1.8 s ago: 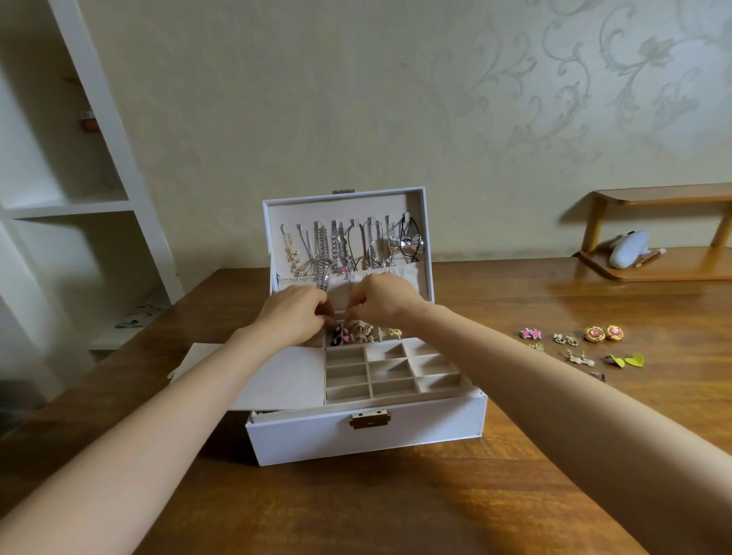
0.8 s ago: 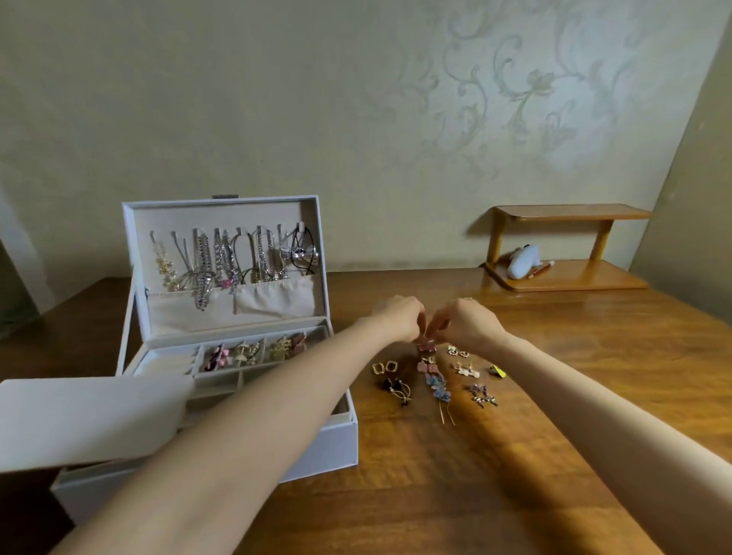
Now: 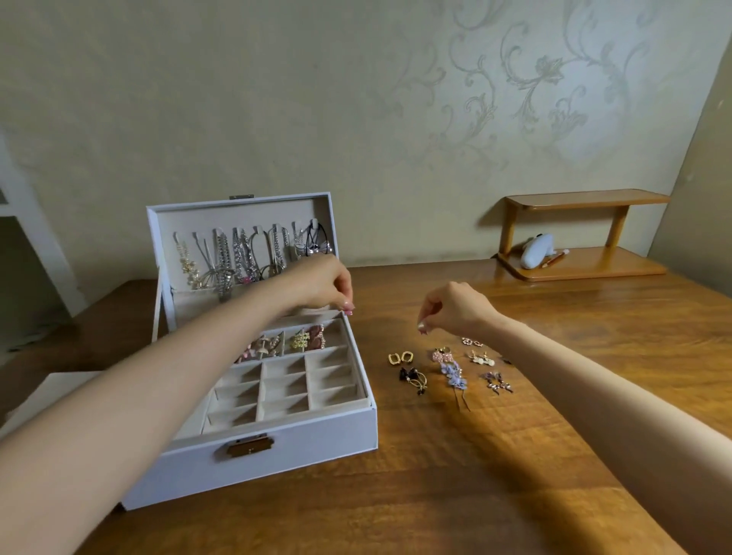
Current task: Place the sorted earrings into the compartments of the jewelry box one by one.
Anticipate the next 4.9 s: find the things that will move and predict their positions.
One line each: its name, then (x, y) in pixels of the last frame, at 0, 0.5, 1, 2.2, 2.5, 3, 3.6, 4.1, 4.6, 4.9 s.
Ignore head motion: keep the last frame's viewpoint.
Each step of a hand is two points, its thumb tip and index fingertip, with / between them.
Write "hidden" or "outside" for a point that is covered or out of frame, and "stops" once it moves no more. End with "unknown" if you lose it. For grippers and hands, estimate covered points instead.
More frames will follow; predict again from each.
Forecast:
pink flower earring: (423, 331) (362, 318) (336, 330) hidden hidden hidden hidden hidden hidden hidden
gold hoop earring: (393, 358) (393, 358) (393, 358) (393, 358) (393, 357) (363, 345) (319, 328) (228, 372) (231, 376) hidden
gold hoop earring: (407, 357) (407, 357) (407, 357) (407, 357) (396, 352) (375, 343) (347, 331) (254, 369) (252, 377) (252, 377)
left hand: (356, 310)/(352, 308) (334, 321)/(334, 315) (318, 295)/(326, 300) (397, 332)/(396, 329) (395, 336)/(394, 330) (392, 343)/(392, 333) (323, 324)/(323, 317) (236, 364)/(238, 357) (260, 346)/(266, 339) (233, 366)/(243, 361)
right hand: (419, 329)/(419, 326) (359, 315)/(359, 312) (335, 326)/(334, 321) (413, 342)/(411, 339) (401, 348)/(411, 342) (400, 356)/(415, 343) (348, 332)/(353, 323) (254, 358)/(255, 351) (330, 328)/(329, 323) (325, 328)/(323, 327)

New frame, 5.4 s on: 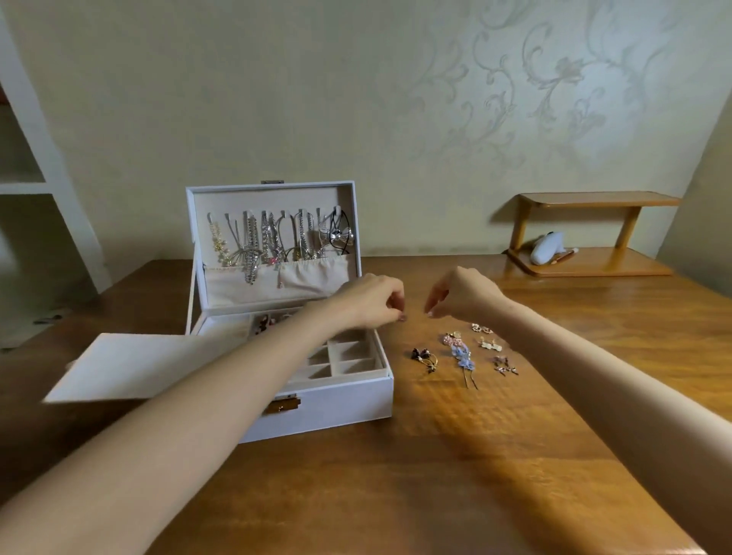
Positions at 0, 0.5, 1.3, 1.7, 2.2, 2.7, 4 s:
pink square drop earring: (447, 340) (448, 339) (431, 320) (341, 310) (300, 341) stops
pink square drop earring: (456, 340) (459, 340) (450, 323) (353, 310) (323, 319) hidden hidden
left hand: (404, 314)/(401, 307) (439, 325)/(452, 323) (438, 320)/(435, 310) (349, 315)/(349, 305) (307, 328)/(307, 318) (396, 311)/(392, 303) (469, 317)/(474, 315)
right hand: (429, 314)/(425, 311) (460, 328)/(454, 328) (451, 315)/(447, 311) (364, 301)/(358, 295) (327, 316)/(324, 310) (417, 297)/(417, 292) (491, 315)/(486, 317)

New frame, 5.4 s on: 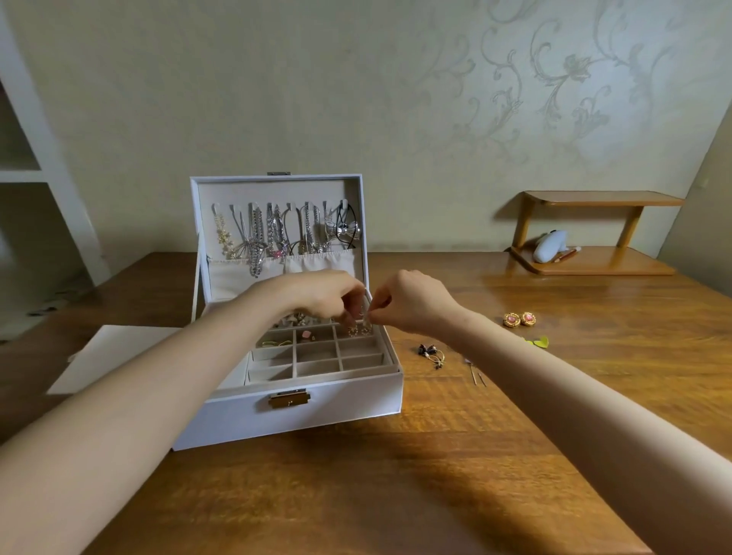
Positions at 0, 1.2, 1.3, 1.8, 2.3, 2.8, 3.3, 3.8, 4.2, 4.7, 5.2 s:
round gold rose earring: (511, 319) (511, 319) (511, 319) (511, 319) (515, 318) (439, 302) (293, 331) (260, 358) stops
round gold rose earring: (528, 318) (528, 318) (528, 318) (528, 318) (529, 316) (463, 298) (307, 330) (279, 351) (279, 358) stops
left hand: (345, 315)/(354, 319) (400, 298)/(400, 290) (431, 306)/(425, 295) (508, 309)/(515, 300) (504, 311)/(512, 307) (441, 313)/(439, 298) (293, 342)/(292, 328) (267, 360)/(275, 350) (263, 360)/(257, 348) (266, 357)/(268, 346) (352, 309)/(351, 305)
right hand: (367, 312)/(366, 312) (405, 301)/(409, 298) (432, 302)/(436, 299) (525, 310)/(522, 303) (525, 315)/(518, 311) (458, 303)/(455, 295) (322, 325)/(310, 315) (287, 349)/(281, 336) (276, 355)/(270, 344) (284, 345)/(277, 339) (374, 311)/(373, 307)

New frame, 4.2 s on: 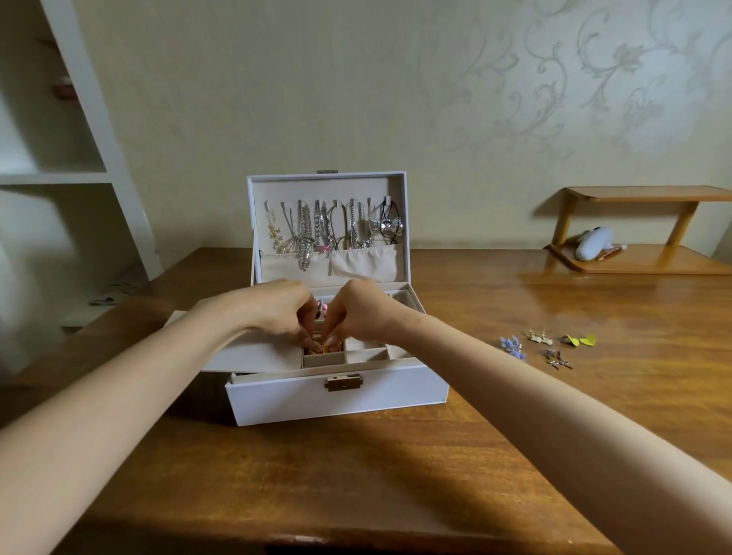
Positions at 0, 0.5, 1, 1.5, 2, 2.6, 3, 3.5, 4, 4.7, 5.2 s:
black and gold dangle earring: (465, 345) (465, 345) (465, 345) (465, 345) (471, 343) (433, 309) (397, 305) (358, 334) (350, 341) (356, 345) (356, 345)
black and gold dangle earring: (478, 349) (478, 349) (478, 349) (478, 349) (477, 348) (451, 313) (407, 305) (375, 316) (368, 330) (369, 337) (370, 342)
left hand: (315, 347)/(309, 336) (317, 345)/(318, 335) (399, 302)/(397, 297) (461, 324)/(467, 324) (460, 322)/(464, 325) (439, 302)/(436, 293) (400, 303)/(398, 293) (365, 338)/(358, 325) (358, 338)/(355, 324) (376, 335)/(373, 327) (386, 320)/(386, 319)
right hand: (327, 344)/(320, 333) (334, 335)/(327, 329) (420, 304)/(418, 300) (477, 339)/(473, 332) (479, 335)/(481, 335) (455, 304)/(454, 306) (411, 300)/(411, 300) (382, 309)/(380, 310) (373, 322)/(373, 320) (414, 309)/(405, 308) (440, 304)/(431, 304)

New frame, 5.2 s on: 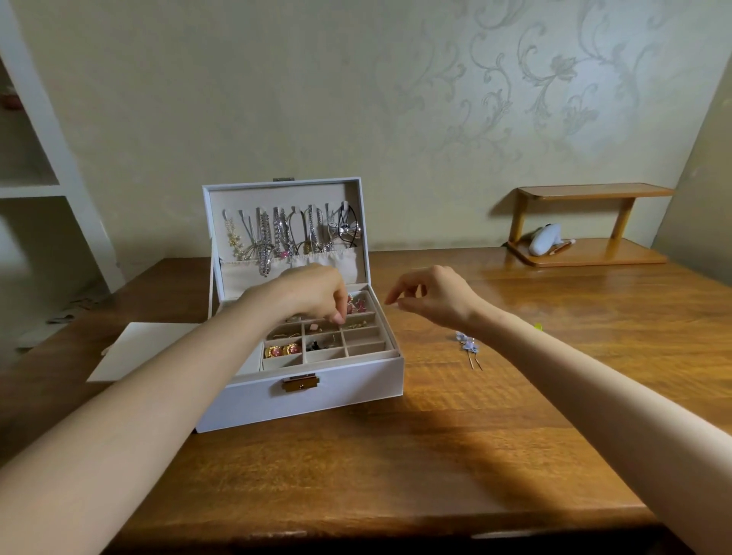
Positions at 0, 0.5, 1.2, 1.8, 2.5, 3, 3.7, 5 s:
blue flower dangle earring: (463, 342) (463, 342) (469, 341) (454, 325) (347, 304) (359, 334) stops
blue flower dangle earring: (471, 347) (471, 347) (476, 345) (474, 348) (386, 289) (368, 291) (352, 309) (368, 330)
left hand: (344, 320)/(345, 319) (377, 314)/(371, 315) (461, 328)/(462, 324) (444, 315)/(443, 316) (350, 308)/(345, 308) (364, 334)/(357, 327) (335, 298)/(363, 300) (362, 334)/(372, 336)
right hand: (394, 303)/(385, 303) (428, 303)/(420, 304) (471, 325)/(470, 324) (463, 332)/(473, 331) (385, 284)/(391, 292) (370, 287)/(375, 297) (359, 313)/(359, 319) (381, 308)/(370, 313)

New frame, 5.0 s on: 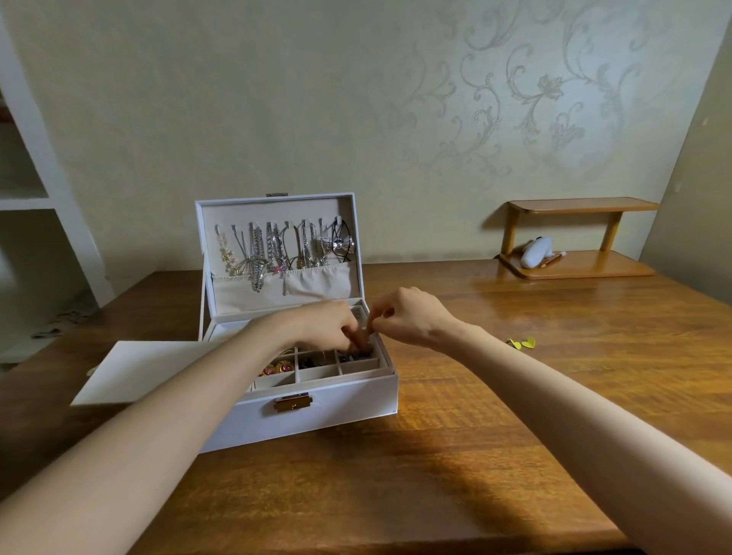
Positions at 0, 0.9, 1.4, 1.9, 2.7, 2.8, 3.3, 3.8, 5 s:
left hand: (355, 351)/(366, 352) (365, 351)/(350, 346) (362, 336)/(361, 332) (357, 336)/(355, 338) (354, 329)/(359, 332) (357, 333)/(357, 332) (350, 355)/(348, 349) (354, 351)/(354, 353) (489, 339)/(494, 335)
right hand: (375, 324)/(364, 329) (377, 328)/(359, 333) (395, 319)/(381, 323) (384, 320)/(368, 324) (379, 339)/(353, 348) (387, 334)/(362, 343) (381, 340)/(352, 349) (385, 331)/(361, 340) (499, 356)/(496, 350)

